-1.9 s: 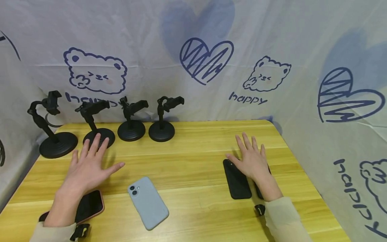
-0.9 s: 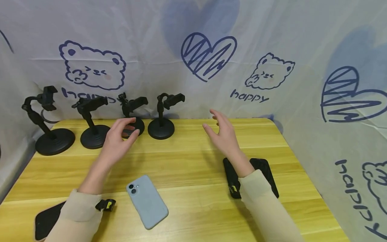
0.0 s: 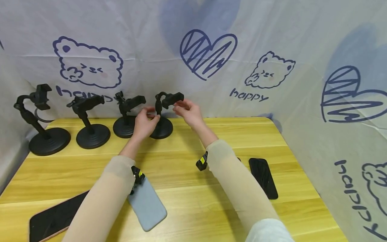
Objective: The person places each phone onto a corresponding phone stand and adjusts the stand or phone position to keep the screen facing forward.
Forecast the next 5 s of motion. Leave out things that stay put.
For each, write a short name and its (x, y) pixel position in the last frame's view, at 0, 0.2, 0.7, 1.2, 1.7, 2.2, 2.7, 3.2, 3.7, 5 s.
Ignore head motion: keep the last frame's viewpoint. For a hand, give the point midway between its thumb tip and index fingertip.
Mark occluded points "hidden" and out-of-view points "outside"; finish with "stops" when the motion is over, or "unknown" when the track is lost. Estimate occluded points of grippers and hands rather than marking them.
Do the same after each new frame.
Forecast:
black phone stand: (160, 115) (160, 114) (160, 114) (164, 115) (179, 118) (196, 119) (207, 117) (217, 116) (218, 115) (222, 119)
left hand: (157, 111) (159, 112) (159, 113) (163, 114) (176, 126) (189, 135) (201, 135) (210, 138) (210, 130) (226, 105)
right hand: (175, 105) (168, 107) (160, 105) (164, 107) (179, 111) (196, 109) (208, 107) (218, 108) (223, 110) (241, 105)

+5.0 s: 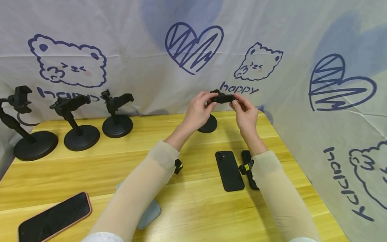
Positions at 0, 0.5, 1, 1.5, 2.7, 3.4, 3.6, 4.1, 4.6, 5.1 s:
black phone with glossy screen: (248, 166) (248, 166) (248, 166) (248, 166) (251, 167) (249, 161) (246, 156) (234, 135) (221, 120) (218, 110)
right hand: (230, 99) (230, 100) (236, 108) (241, 134) (245, 161) (244, 156) (242, 149) (232, 130) (223, 116) (223, 111)

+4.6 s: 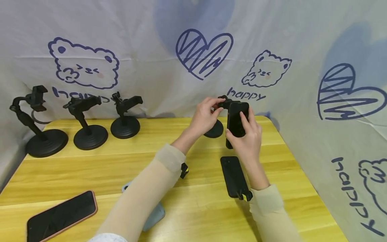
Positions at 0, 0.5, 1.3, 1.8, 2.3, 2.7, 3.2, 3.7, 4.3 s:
black phone with glossy screen: (237, 124) (236, 119) (232, 117) (225, 118) (222, 115) (219, 115) (218, 119) (220, 116) (227, 110)
left hand: (221, 105) (221, 105) (216, 108) (217, 114) (213, 110) (210, 109) (209, 110) (209, 110) (213, 111)
right hand: (230, 120) (231, 116) (226, 115) (218, 117) (220, 115) (228, 112) (221, 118) (223, 116) (230, 109)

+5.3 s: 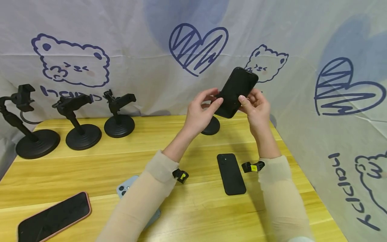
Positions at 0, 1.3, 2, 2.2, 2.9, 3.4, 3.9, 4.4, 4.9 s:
black phone with glossy screen: (236, 92) (240, 78) (239, 81) (238, 80) (238, 82) (238, 82) (237, 82) (234, 84) (233, 84)
left hand: (217, 96) (216, 102) stops
right hand: (236, 94) (241, 78) (237, 83) (236, 83) (236, 84) (236, 84) (236, 83) (233, 84) (232, 86)

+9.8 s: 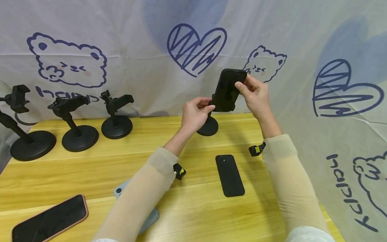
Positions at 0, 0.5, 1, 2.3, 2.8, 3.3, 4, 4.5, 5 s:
black phone with glossy screen: (229, 90) (228, 92) (227, 94) (224, 101) stops
right hand: (232, 82) (232, 84) (231, 86) (227, 94) (227, 96) (227, 94) (227, 101) stops

